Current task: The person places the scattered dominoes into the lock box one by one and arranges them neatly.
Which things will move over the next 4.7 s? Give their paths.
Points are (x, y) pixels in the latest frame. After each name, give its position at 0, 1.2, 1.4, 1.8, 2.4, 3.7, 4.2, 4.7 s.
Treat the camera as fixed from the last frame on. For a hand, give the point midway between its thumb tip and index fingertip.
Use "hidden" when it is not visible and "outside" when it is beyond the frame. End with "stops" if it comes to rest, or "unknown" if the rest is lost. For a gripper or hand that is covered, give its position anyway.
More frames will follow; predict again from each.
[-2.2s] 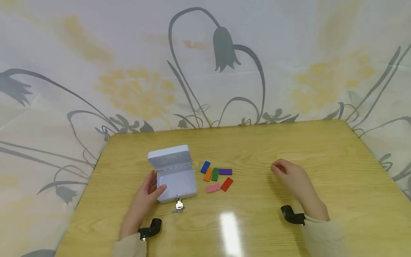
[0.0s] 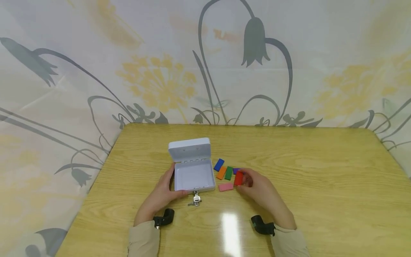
red domino: (239, 178) (219, 172) (214, 171) (204, 169) (191, 172) (183, 175) stops
right hand: (239, 179) (220, 173) (214, 171) (205, 170) (192, 174) (185, 176) (184, 176) (182, 171)

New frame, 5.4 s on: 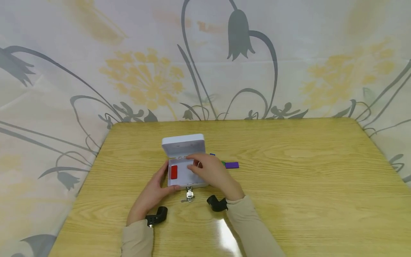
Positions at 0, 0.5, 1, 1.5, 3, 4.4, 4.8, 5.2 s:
right hand: (189, 163) (212, 164) (226, 165) (234, 163) (234, 166) (233, 172) (234, 167) (229, 167)

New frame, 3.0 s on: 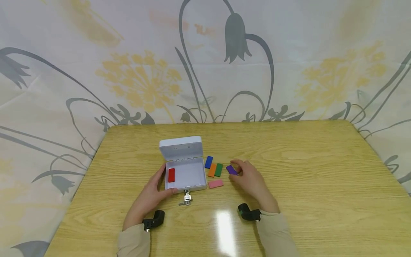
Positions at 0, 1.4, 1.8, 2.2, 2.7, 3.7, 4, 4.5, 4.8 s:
purple domino: (231, 170) (231, 174) (231, 169) (226, 169) (217, 168) (192, 166) (189, 169) (183, 168) (180, 169)
right hand: (232, 168) (230, 175) (231, 169) (226, 169) (216, 168) (193, 167) (189, 170) (183, 170) (181, 170)

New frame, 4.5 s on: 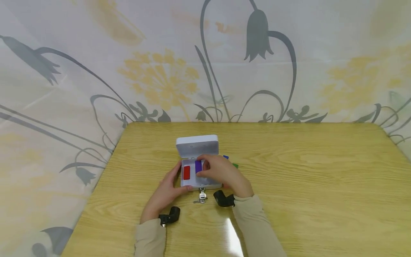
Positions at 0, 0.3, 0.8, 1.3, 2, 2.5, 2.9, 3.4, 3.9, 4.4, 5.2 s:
right hand: (198, 168) (196, 169) (194, 173) (193, 172) (192, 173) (191, 168) (195, 163) (204, 161) (221, 157) (229, 158) (232, 165)

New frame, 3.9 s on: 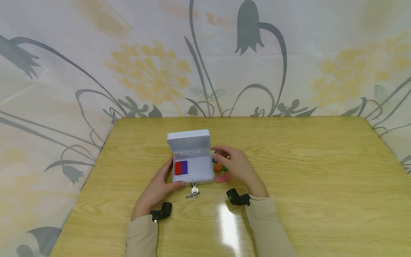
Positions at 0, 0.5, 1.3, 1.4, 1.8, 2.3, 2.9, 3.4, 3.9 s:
green domino: (225, 168) (225, 168) (225, 162) (225, 163) (225, 163) (226, 163) (226, 162) (226, 159) (225, 155)
right hand: (213, 153) (221, 153) (224, 160) (225, 161) (224, 163) (225, 164) (226, 163) (226, 160) (225, 156)

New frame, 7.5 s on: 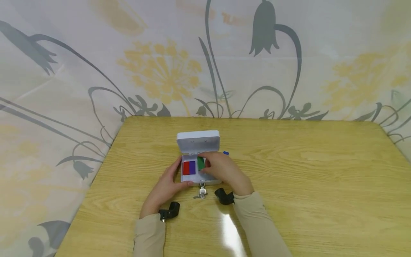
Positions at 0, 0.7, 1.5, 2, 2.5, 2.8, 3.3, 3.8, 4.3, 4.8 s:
right hand: (201, 163) (199, 164) (200, 168) (198, 166) (197, 162) (205, 155) (218, 153) (225, 161) (231, 173) (232, 180)

